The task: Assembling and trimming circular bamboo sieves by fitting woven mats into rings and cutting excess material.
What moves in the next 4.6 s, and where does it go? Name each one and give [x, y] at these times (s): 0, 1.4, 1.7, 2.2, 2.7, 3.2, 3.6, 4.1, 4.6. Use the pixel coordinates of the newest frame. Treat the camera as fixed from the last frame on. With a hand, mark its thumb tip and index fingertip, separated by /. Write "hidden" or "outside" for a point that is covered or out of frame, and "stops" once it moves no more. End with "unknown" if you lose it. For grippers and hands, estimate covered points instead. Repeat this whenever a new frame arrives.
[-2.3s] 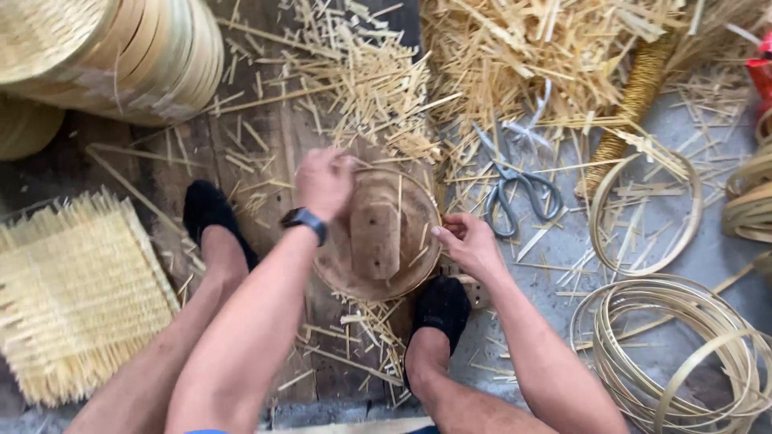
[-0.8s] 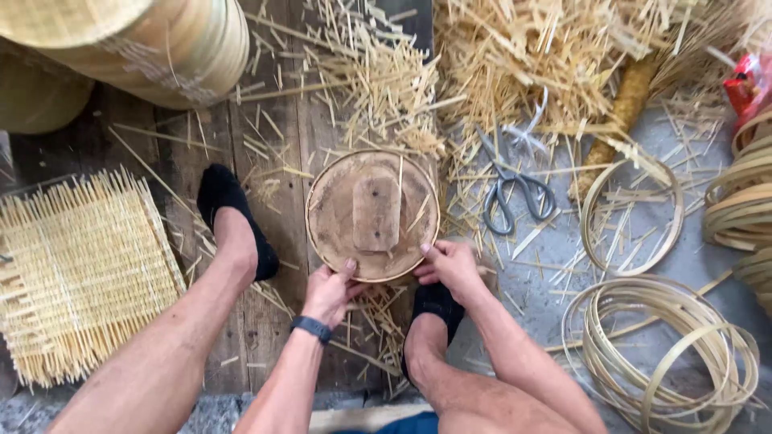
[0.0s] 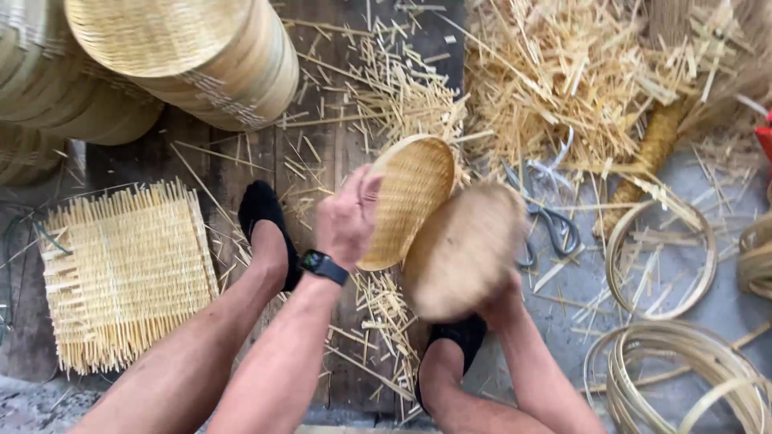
round wooden mold with handle: [464, 251] [388, 233] stops
round woven bamboo sieve: [404, 199] [387, 113] outside outside stops
square woven bamboo mat: [128, 275] [128, 275] [128, 275] [128, 275] [131, 260] [90, 200] [66, 273] [128, 271] outside
stack of woven bamboo mats: [128, 280] [128, 280] [128, 280] [128, 280] [128, 280] [128, 280] [128, 280] [110, 281] outside
left hand: [377, 185]/[370, 167] [354, 185]/[367, 170] [211, 62]/[227, 52] [218, 83]/[195, 40] [219, 246]/[196, 241] [187, 240]/[183, 238] [113, 265]/[109, 265] [193, 292]/[152, 271] [181, 369]/[149, 350]
right hand: [496, 257]/[476, 235] [465, 287]/[452, 289] [472, 293]/[457, 295] [475, 290]/[463, 291] [477, 281]/[465, 279] [481, 271]/[470, 271] [494, 272]/[483, 270] [497, 263]/[487, 262] [500, 253]/[490, 251]

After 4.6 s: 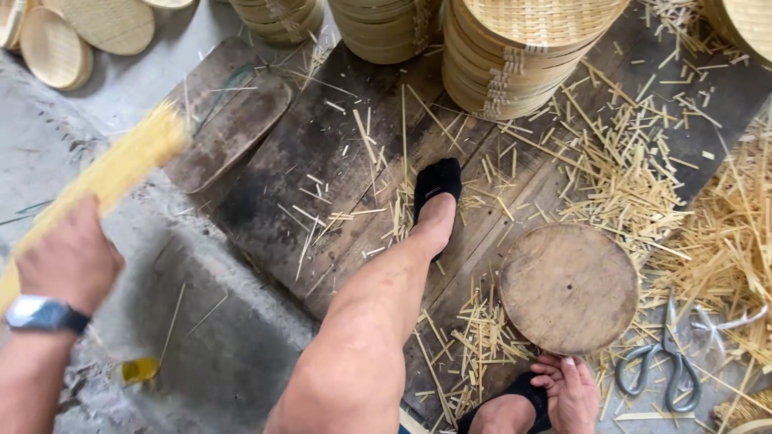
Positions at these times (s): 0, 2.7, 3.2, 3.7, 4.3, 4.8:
square woven bamboo mat: [96, 193] [287, 284] [185, 339] [150, 401] [110, 385] [288, 344]
stack of woven bamboo mats: [96, 197] [211, 319] outside outside outside outside
left hand: [252, 266]/[238, 234] [235, 334]/[222, 353] [131, 396]/[139, 381] outside/[195, 393] [127, 392]/[132, 371] unknown

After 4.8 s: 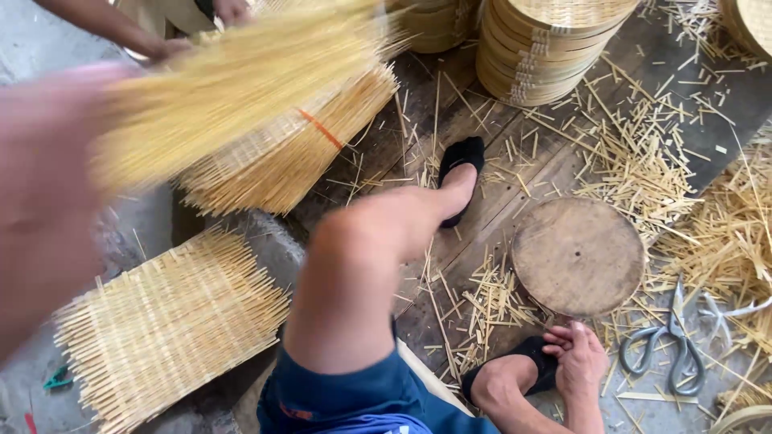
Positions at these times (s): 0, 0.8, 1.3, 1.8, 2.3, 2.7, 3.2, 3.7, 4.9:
square woven bamboo mat: [317, 286] [536, 267] [547, 262] [545, 259] [550, 257] [558, 254] [567, 268] stops
thin bamboo ring: hidden outside outside outside outside outside outside [630, 404] [652, 269]
right hand: [578, 324]/[568, 323] [584, 314]/[590, 307] [587, 306]/[597, 306] [587, 305]/[599, 305] [654, 397]/[677, 411] outside outside [671, 314]/[691, 297] unknown

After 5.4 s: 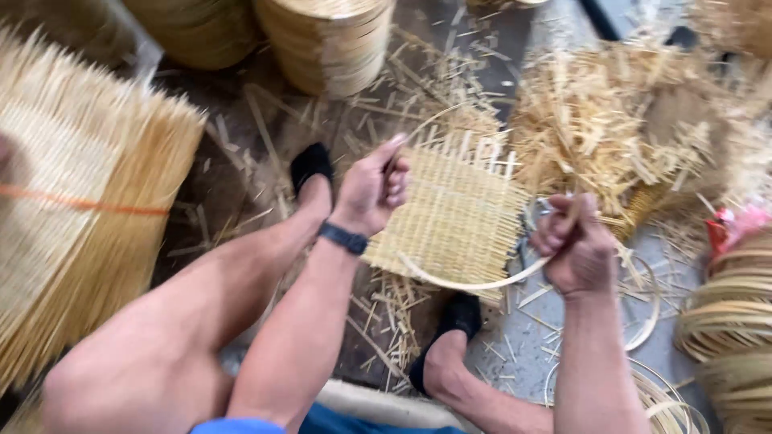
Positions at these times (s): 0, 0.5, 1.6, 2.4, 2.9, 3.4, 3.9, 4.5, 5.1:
square woven bamboo mat: [449, 217] [449, 217] [449, 217] [449, 217] [449, 217] [438, 200] [433, 218] [438, 212] [419, 223]
thin bamboo ring: [482, 195] [470, 195] [432, 214] [433, 220] [433, 216] [437, 202] [431, 222] [439, 211] [420, 221]
left hand: [399, 141]/[399, 165] [393, 149]/[393, 170] [370, 195]/[371, 200] [371, 208]/[372, 199] [372, 206]/[371, 197] [426, 184]/[427, 169] [437, 185]/[441, 186] [441, 181]/[432, 186] [424, 181]/[414, 189]
right hand: [594, 197]/[556, 205] [540, 205]/[519, 206] [488, 237]/[489, 237] [480, 240]/[485, 238] [477, 242]/[481, 243] [390, 272]/[408, 230] [418, 250]/[423, 237] [457, 188]/[459, 186] [460, 204]/[454, 223]

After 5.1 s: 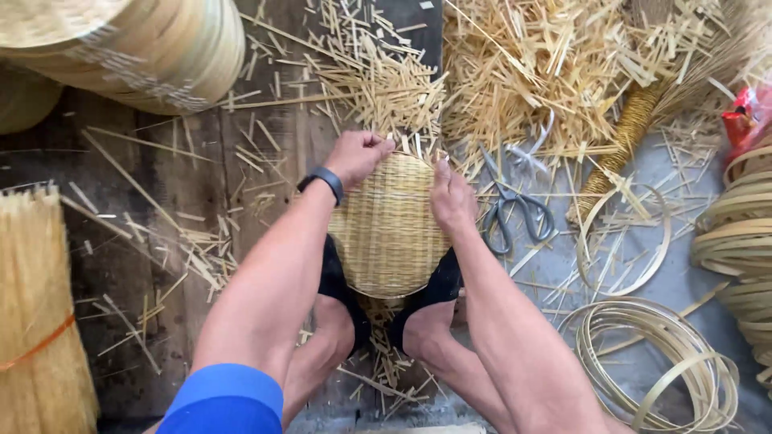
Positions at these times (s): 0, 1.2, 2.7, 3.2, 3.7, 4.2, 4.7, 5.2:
square woven bamboo mat: [388, 224] [325, 193] [356, 161] [323, 231] [316, 199] [330, 174] [371, 152] [429, 160]
thin bamboo ring: [388, 225] [395, 221] [406, 217] [398, 223] [396, 215] [395, 222] [396, 227] [405, 229]
gray metal scissors: [511, 205] [527, 212] [488, 202] [482, 200] [481, 191] [483, 199] stops
left hand: [392, 143]/[382, 155] [381, 277]/[392, 261] [423, 240]/[402, 180] [404, 251]/[416, 187] [431, 261]/[417, 190] [409, 265]/[414, 220] [422, 242]/[372, 181] [412, 251]/[382, 184]
right hand: [446, 162]/[445, 181] [516, 232]/[544, 213] [491, 211]/[509, 205] [501, 209]/[507, 199] [494, 204]/[505, 196] [486, 206]/[507, 197] [484, 216]/[509, 197] [485, 218]/[510, 200]

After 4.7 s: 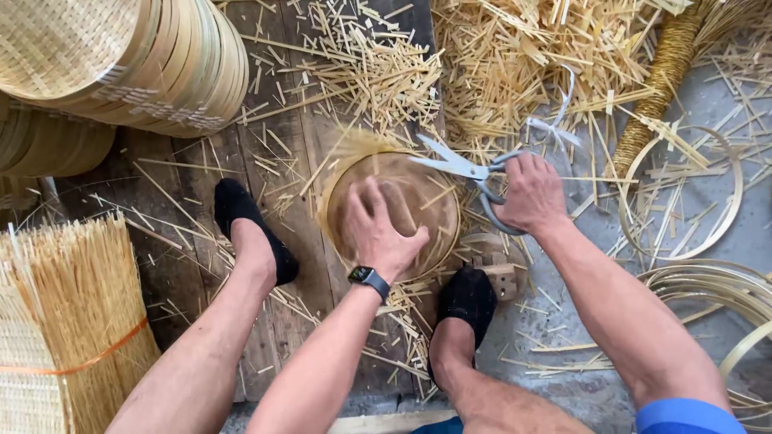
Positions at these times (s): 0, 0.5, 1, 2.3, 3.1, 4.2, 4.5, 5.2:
round wooden mold with handle: [393, 213] [404, 214] [400, 217] [397, 215] [394, 217] [399, 235] [396, 238] [397, 223]
square woven bamboo mat: [356, 147] [414, 146] [392, 151] hidden hidden hidden hidden hidden
thin bamboo ring: [393, 215] [404, 215] [400, 217] [397, 215] [394, 217] [397, 235] [396, 238] [397, 223]
gray metal scissors: [482, 176] [480, 179] [474, 181] [472, 177] [481, 178] [540, 189] stops
left hand: [423, 227]/[362, 174] [416, 237]/[373, 175] [400, 252]/[399, 179] [422, 252]/[413, 186] [410, 245]/[402, 174] [435, 172]/[424, 169] [420, 170]/[410, 167] [342, 194]/[331, 194]
right hand: [487, 193]/[509, 169] [487, 195]/[508, 171] [485, 193]/[501, 178] [483, 190]/[502, 173] [489, 190]/[514, 173] [459, 220]/[462, 218] [455, 229]/[465, 223] [464, 269]/[468, 265]

